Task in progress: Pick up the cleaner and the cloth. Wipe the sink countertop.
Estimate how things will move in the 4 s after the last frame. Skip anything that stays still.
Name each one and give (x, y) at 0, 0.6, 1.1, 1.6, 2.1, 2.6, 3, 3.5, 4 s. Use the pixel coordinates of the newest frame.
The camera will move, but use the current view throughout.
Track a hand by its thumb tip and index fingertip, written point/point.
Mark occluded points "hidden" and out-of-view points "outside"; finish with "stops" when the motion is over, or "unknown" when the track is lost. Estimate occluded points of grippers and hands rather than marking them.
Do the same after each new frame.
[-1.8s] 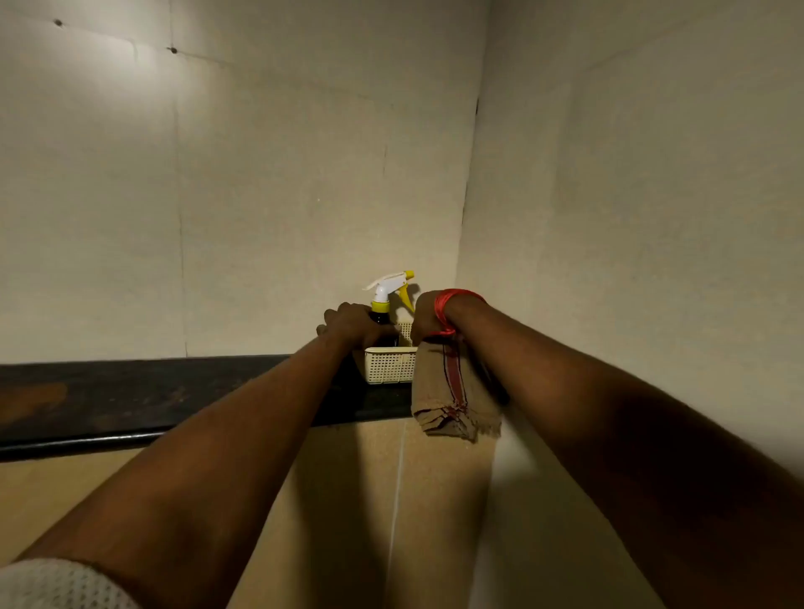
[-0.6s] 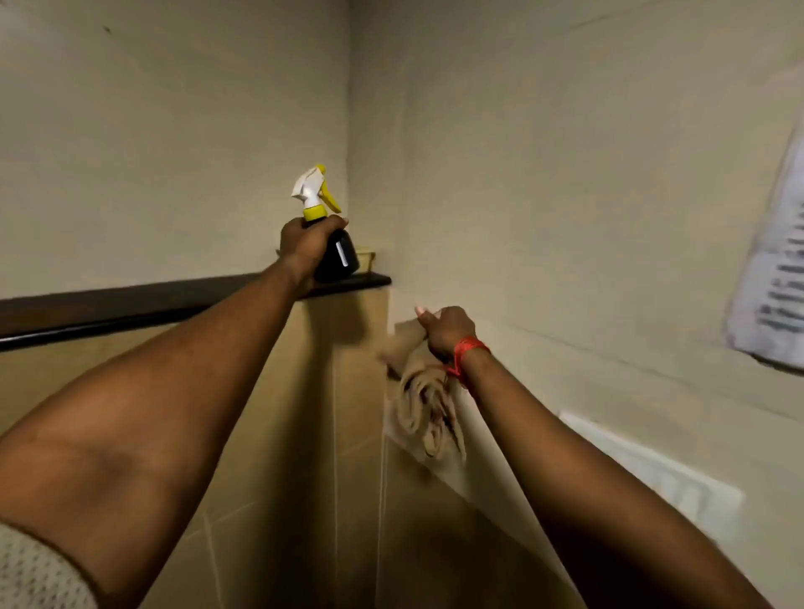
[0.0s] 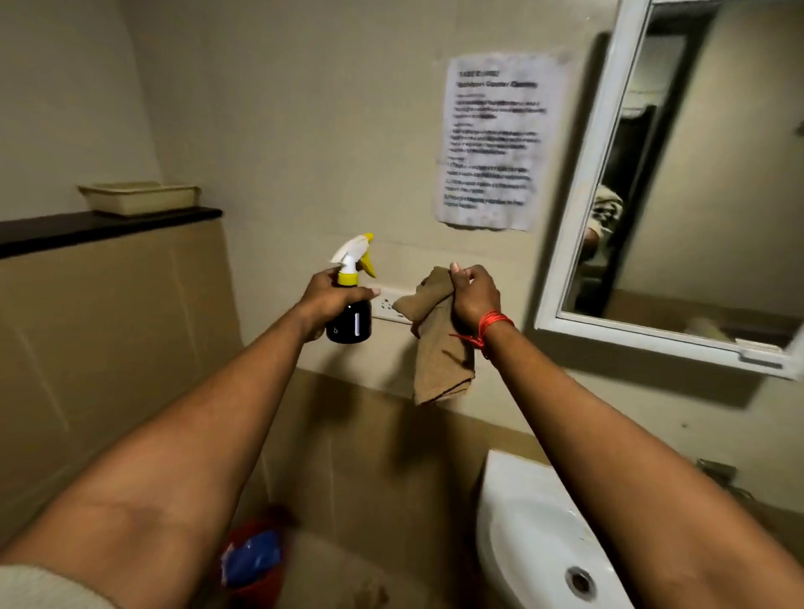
dark spray bottle with white and yellow nozzle: (349, 290) (526, 429) (522, 513) (493, 504) (473, 495) (459, 489) (448, 494) (448, 496) (436, 540)
brown cloth with red stripe: (440, 337) (622, 463) (623, 500) (608, 464) (552, 479) (511, 477) (519, 474) (558, 482) (502, 484)
left hand: (375, 295)/(365, 285) (546, 435)/(538, 426) (539, 500)/(536, 518) (503, 508)/(504, 504) (480, 498)/(487, 489) (464, 495)/(472, 487) (455, 497)/(462, 491) (455, 500)/(461, 493) (441, 551)/(447, 543)
right hand: (455, 262)/(457, 284) (628, 416)/(629, 421) (642, 476)/(645, 477) (611, 475)/(608, 459) (544, 487)/(554, 478) (505, 483)/(505, 470) (505, 481)/(511, 473) (551, 489)/(561, 479) (481, 483)/(481, 488)

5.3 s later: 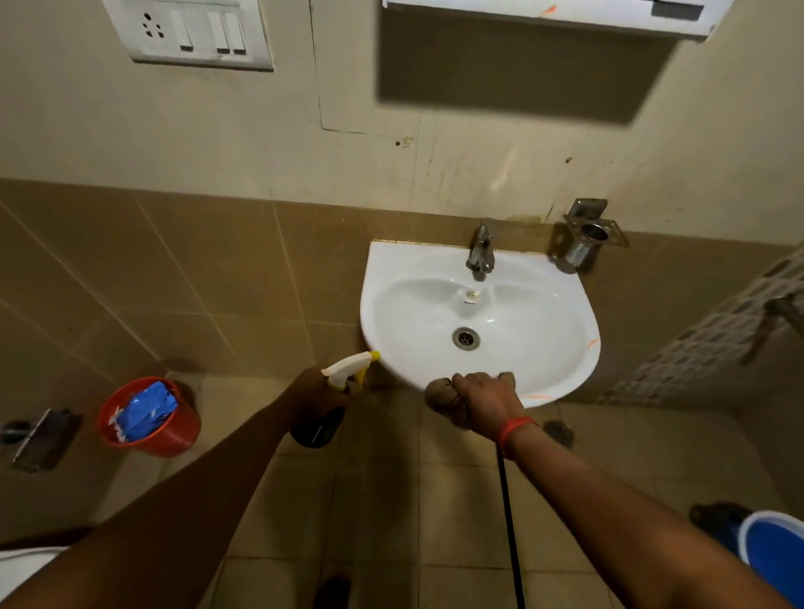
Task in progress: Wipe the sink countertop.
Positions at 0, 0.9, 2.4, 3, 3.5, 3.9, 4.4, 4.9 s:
dark spray bottle with white and yellow nozzle: (329, 398) (299, 313) (386, 447) (338, 405) (311, 394) (368, 397) (412, 371) (417, 314)
brown cloth with red stripe: (452, 396) (442, 267) (626, 402) (447, 392) (377, 348) (434, 398) (562, 392) (411, 385)
left hand: (342, 397)/(345, 388) (311, 318)/(317, 303) (407, 457)/(423, 438) (354, 411)/(364, 400) (333, 399)/(331, 390) (386, 404)/(388, 395) (426, 382)/(445, 368) (436, 321)/(440, 314)
right hand: (458, 411)/(466, 401) (435, 260)/(462, 253) (681, 387)/(646, 371) (425, 406)/(437, 386) (352, 367)/(362, 352) (419, 435)/(434, 409) (541, 415)/(527, 387) (387, 411)/(395, 359)

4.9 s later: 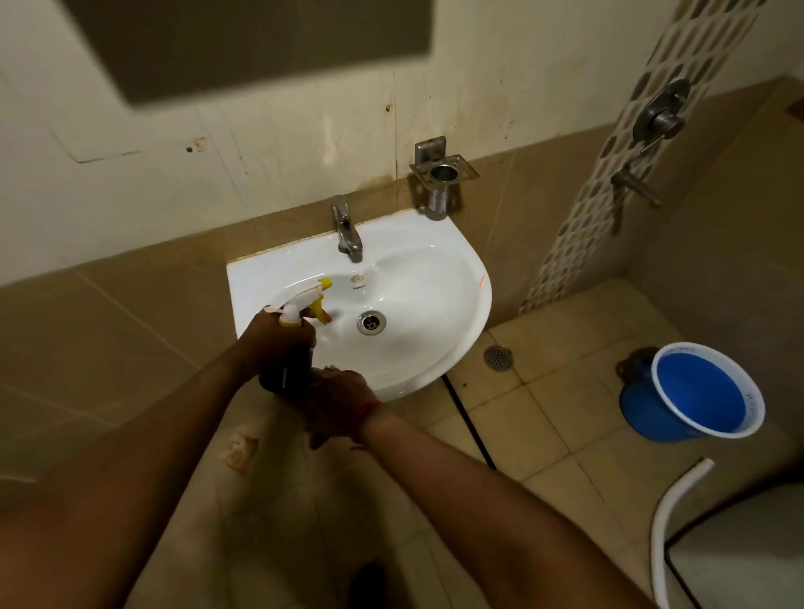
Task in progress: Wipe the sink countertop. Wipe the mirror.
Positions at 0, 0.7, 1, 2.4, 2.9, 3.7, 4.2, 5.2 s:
dark spray bottle with white and yellow nozzle: (290, 338) (351, 305) (378, 300) (322, 318) (326, 314) (316, 323) (372, 338) (80, 405)
brown cloth with red stripe: (324, 404) (458, 343) (446, 346) (366, 263) (433, 240) (390, 277) (464, 299) (273, 232)
left hand: (314, 335)/(317, 325) (370, 307)/(379, 297) (389, 302)/(399, 293) (333, 310)/(332, 309) (335, 305)/(333, 301) (330, 316)/(332, 301) (390, 329)/(386, 331) (114, 383)/(124, 344)
right hand: (309, 444)/(297, 385) (463, 331)/(471, 340) (449, 333)/(471, 346) (350, 302)/(385, 292) (427, 218)/(446, 211) (383, 256)/(369, 243) (448, 290)/(470, 289) (309, 183)/(253, 205)

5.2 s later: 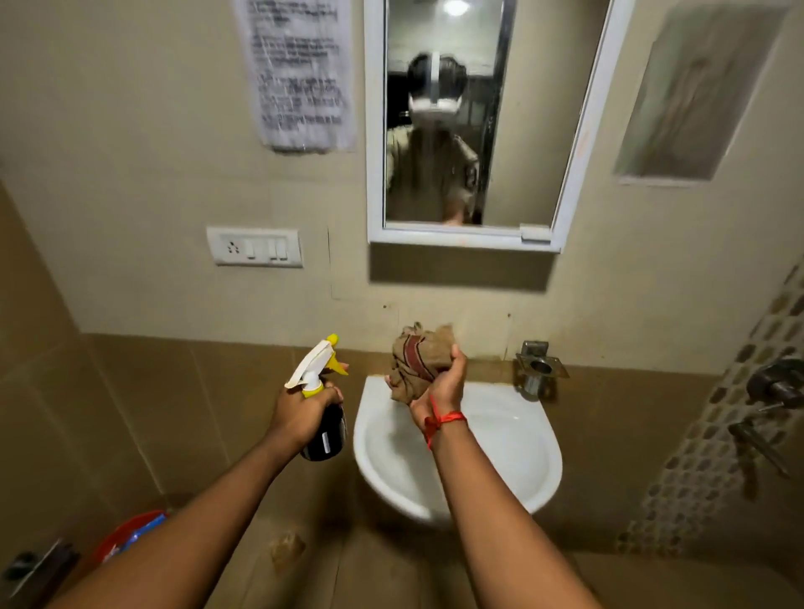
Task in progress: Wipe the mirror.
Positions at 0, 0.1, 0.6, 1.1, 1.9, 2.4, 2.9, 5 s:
dark spray bottle with white and yellow nozzle: (318, 402) (319, 375) (326, 232) (334, 47) (298, 68) (329, 190) (307, 201) (292, 233)
brown cloth with red stripe: (420, 360) (435, 335) (470, 283) outside outside (370, 160) (381, 193) (421, 216)
left hand: (335, 398)/(342, 384) (336, 370)/(345, 351) (344, 229)/(350, 201) (352, 43)/(356, 17) (314, 72)/(316, 46) (342, 188)/(341, 182) (322, 196)/(329, 167) (311, 238)/(325, 219)
right hand: (447, 343)/(415, 345) (463, 331)/(426, 333) (525, 265)/(473, 259) outside outside (368, 188)/(361, 164) (375, 184)/(366, 179) (380, 225)/(364, 226)

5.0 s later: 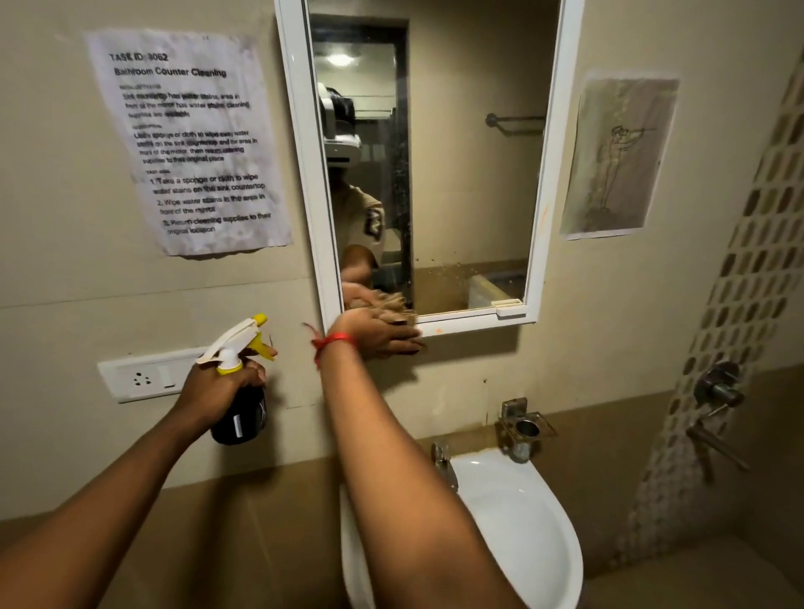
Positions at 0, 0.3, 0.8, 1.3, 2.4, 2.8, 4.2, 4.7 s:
dark spray bottle with white and yellow nozzle: (235, 380) (289, 365) (276, 351) (424, 318) (472, 205) (468, 225) (378, 280) (314, 221)
brown cloth with red stripe: (391, 320) (492, 320) (386, 348) (521, 334) (560, 42) (572, 20) (393, 339) (460, 221)
left hand: (262, 381)/(276, 351) (310, 365)/(326, 338) (296, 354)/(308, 301) (450, 316)/(442, 313) (484, 212)/(500, 193) (490, 230)/(492, 210) (402, 284)/(400, 281) (348, 220)/(346, 169)
right hand: (344, 338)/(325, 344) (499, 308)/(500, 318) (415, 327)/(379, 334) (543, 309)/(523, 314) (560, 44)/outside (576, 15)/outside (408, 324)/(395, 334) unknown

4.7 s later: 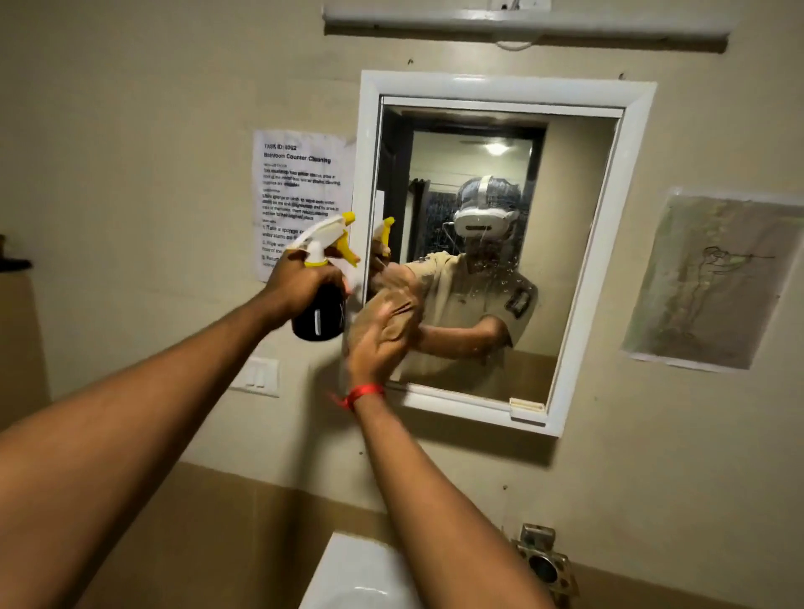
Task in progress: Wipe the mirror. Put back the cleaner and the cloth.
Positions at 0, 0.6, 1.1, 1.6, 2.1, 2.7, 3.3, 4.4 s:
dark spray bottle with white and yellow nozzle: (318, 278) (418, 195) (282, 210) outside outside outside outside outside
brown cloth with red stripe: (481, 308) (625, 142) (457, 98) (131, 121) (5, 307) (29, 263) outside outside
left hand: (344, 283)/(359, 243) (429, 216)/(443, 202) (301, 219)/(309, 179) outside outside outside outside outside

